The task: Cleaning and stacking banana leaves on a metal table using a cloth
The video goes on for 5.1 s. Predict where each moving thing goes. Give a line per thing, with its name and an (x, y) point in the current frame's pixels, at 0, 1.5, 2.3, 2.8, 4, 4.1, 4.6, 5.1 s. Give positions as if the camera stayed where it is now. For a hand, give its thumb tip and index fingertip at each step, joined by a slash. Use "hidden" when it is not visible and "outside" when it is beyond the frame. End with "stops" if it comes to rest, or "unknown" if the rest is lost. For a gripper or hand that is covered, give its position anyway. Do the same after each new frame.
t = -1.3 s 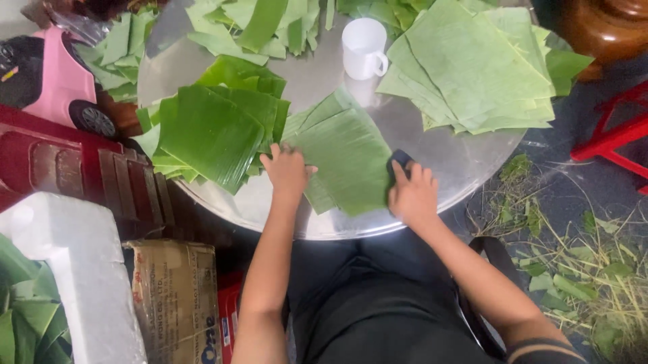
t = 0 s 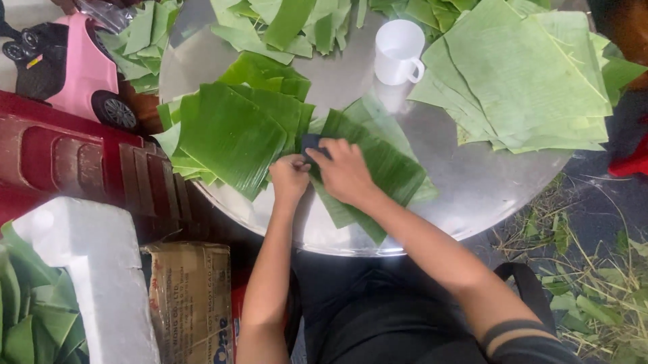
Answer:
dark blue cloth: (312, 146) (334, 117) (328, 159) (347, 182) (421, 142) (363, 124) (339, 138) (358, 229)
banana leaf piece with a split: (373, 172) (365, 181) (372, 178) (366, 177) (247, 133) stops
ribbed banana leaf piece: (383, 123) (383, 123) (383, 123) (383, 123) (383, 123) (369, 165) (374, 163) (379, 162)
left hand: (307, 166)/(306, 161) (332, 192)/(310, 177) (327, 192)/(312, 177) (331, 195)/(312, 179) (318, 164)/(313, 144) (342, 177)/(331, 128) (344, 182)/(333, 121) (341, 163)/(334, 124)
right hand: (321, 167)/(310, 154) (340, 141)/(331, 127) (335, 184)/(323, 167) (356, 210)/(345, 192) (429, 162)/(419, 144) (383, 156)/(371, 138) (343, 149)/(341, 150) (360, 236)/(363, 245)

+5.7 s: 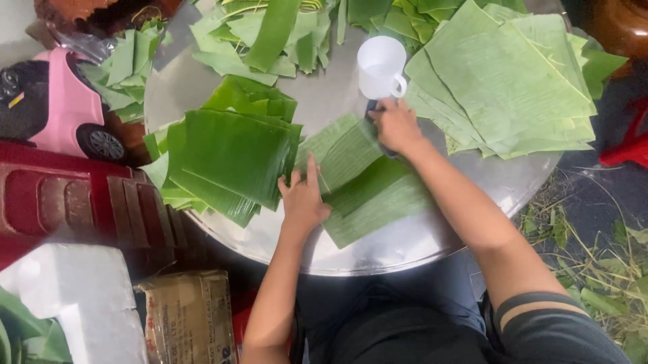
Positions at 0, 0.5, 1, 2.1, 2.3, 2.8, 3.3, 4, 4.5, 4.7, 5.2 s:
dark blue cloth: (377, 111) (409, 144) (385, 137) (361, 212) (386, 243) (534, 238) (323, 159) (307, 174) (419, 175) (367, 183) (401, 263)
ribbed banana leaf piece: (364, 172) (370, 182) (365, 183) (372, 178) (373, 183) (392, 222) (361, 213) (368, 201) (355, 204) (346, 205) (324, 190)
left hand: (323, 209)/(310, 156) (355, 224)/(318, 160) (355, 225)/(320, 165) (351, 228)/(325, 173) (352, 230)/(339, 180) (346, 253)/(361, 235) (295, 189)/(292, 182) (295, 198)/(294, 191) (297, 195)/(296, 191) (296, 193)/(293, 183) (254, 190)/(251, 187)
right hand: (376, 125)/(370, 120) (409, 166)/(406, 151) (384, 158)/(383, 141) (365, 236)/(356, 222) (392, 255)/(382, 250) (544, 230)/(542, 253) (323, 179)/(315, 167) (307, 198)/(298, 182) (413, 198)/(413, 180) (367, 202)/(362, 193) (420, 283)/(405, 271)

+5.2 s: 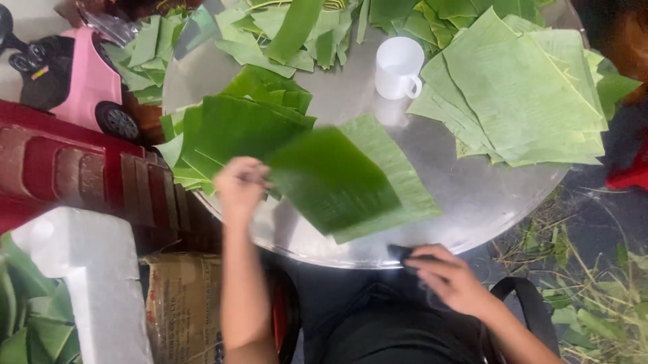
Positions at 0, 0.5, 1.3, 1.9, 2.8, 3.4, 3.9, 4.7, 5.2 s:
dark blue cloth: (403, 255) (368, 182) (371, 182) (323, 165) (326, 162) (375, 142) (413, 161) (384, 204) (499, 223)
ribbed banana leaf piece: (332, 179) (239, 149) stops
square banana leaf piece: (395, 167) (395, 167) (401, 208) (395, 191) (410, 203) (388, 210) (386, 213) (399, 217) (410, 237)
left hand: (265, 172)/(262, 169) (271, 174)/(271, 170) (391, 266)/(389, 249) (310, 198)/(310, 184) (329, 206)/(320, 183) (335, 211)/(318, 185) (335, 211)/(319, 186) (371, 280)/(362, 260) (353, 266)/(362, 261)
right hand: (420, 276)/(407, 262) (371, 201)/(361, 192) (377, 201)/(367, 191) (331, 186)/(321, 178) (322, 184)/(317, 172) (377, 161)/(372, 153) (407, 185)/(403, 171) (377, 218)/(373, 214) (511, 225)/(508, 223)

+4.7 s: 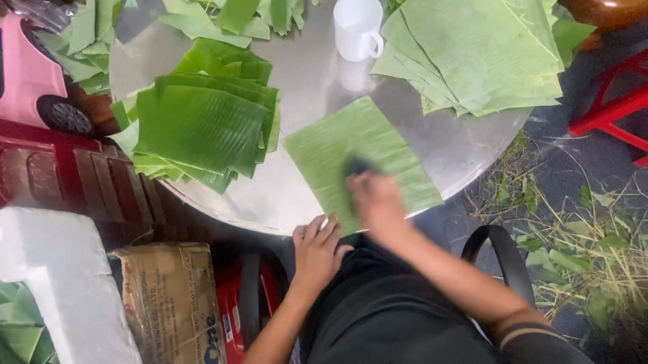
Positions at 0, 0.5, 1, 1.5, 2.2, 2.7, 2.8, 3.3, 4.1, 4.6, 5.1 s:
dark blue cloth: (357, 169) (468, 173) (486, 173) (294, 145) (304, 184) (341, 186) (403, 146) (439, 165) stops
square banana leaf piece: (359, 164) (360, 170) (360, 165) (353, 162) (353, 158) (348, 159) (345, 161) (335, 145) (198, 110) (187, 112) (187, 112)
left hand: (353, 245)/(342, 227) (332, 233)/(341, 227) (289, 142)/(284, 141) (284, 166)/(286, 159) (287, 163)/(286, 160) (289, 163)/(284, 150) (289, 163)/(280, 143) (281, 148)/(266, 127) (239, 148)/(229, 140) (242, 132)/(249, 126) (305, 176)/(296, 174)
right hand: (351, 184)/(348, 181) (479, 174)/(477, 172) (512, 151)/(478, 128) (288, 150)/(297, 121) (308, 208)/(296, 190) (345, 214)/(335, 196) (396, 170)/(392, 152) (603, 116)/(605, 95) (459, 169)/(461, 152) (523, 104)/(536, 88) (475, 30)/(507, 2)

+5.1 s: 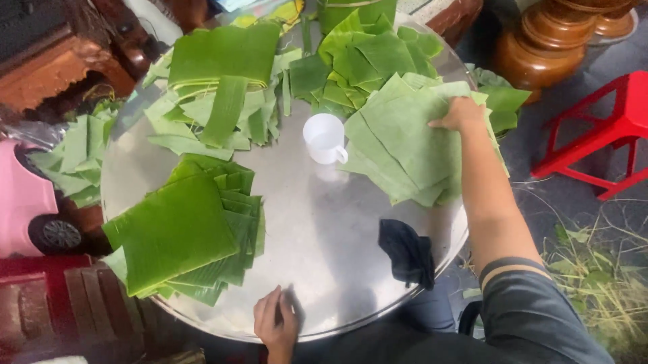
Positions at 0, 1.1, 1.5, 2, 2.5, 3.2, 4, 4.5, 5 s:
dark blue cloth: (407, 252) (407, 252) (407, 252) (407, 252) (405, 246) (362, 290) (340, 278) (339, 307) (345, 300)
pale banana leaf piece: (425, 136) (303, 272) (310, 275) (335, 266) (342, 260) (327, 305) stops
bunch of pale banana leaves: (390, 152) (369, 234) (374, 214) (285, 218) stops
left hand: (290, 287)/(282, 289) (287, 326)/(271, 297) (266, 305)/(255, 278) (281, 286)/(271, 255) (314, 297)/(304, 286) (362, 253)/(357, 231) (339, 283)/(329, 263) (338, 292)/(329, 269) (328, 296)/(324, 273)
right hand: (428, 125)/(450, 100) (337, 282)/(324, 277) (381, 264)/(381, 258) (394, 344)/(385, 341) (408, 243)/(409, 238) (369, 282)/(376, 276) (335, 261)/(335, 246) (356, 339)/(351, 329) (361, 284)/(354, 272)

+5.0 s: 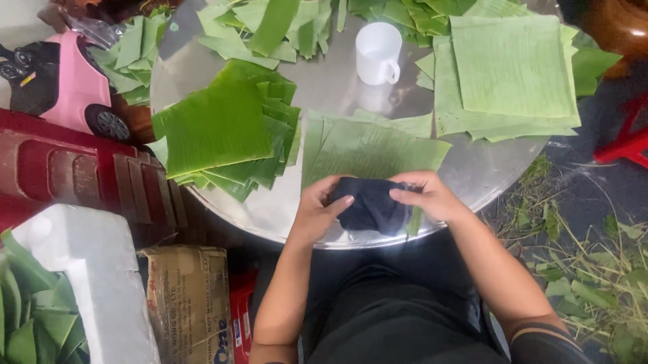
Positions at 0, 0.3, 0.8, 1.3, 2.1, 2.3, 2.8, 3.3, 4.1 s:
dark blue cloth: (372, 204) (362, 201) (353, 197) (303, 193) (400, 200) (381, 192) (306, 170) (345, 133) (365, 106)
pale banana leaf piece: (377, 157) (377, 157) (377, 157) (367, 169) (362, 165) (366, 167) (372, 169) (361, 171) (359, 168)
left hand: (355, 199)/(354, 177) (345, 199)/(343, 177) (341, 203)/(347, 185) (311, 213)/(311, 204) (329, 203)/(311, 200) (332, 201)/(308, 195) (334, 202)/(307, 188) (341, 201)/(308, 188) (343, 209)/(310, 189)
right hand: (390, 197)/(384, 186) (398, 188)/(391, 175) (364, 216)/(367, 199) (325, 200)/(308, 185) (411, 226)/(402, 220) (396, 204)/(389, 198) (314, 184)/(306, 179) (351, 154)/(348, 131) (367, 128)/(363, 124)

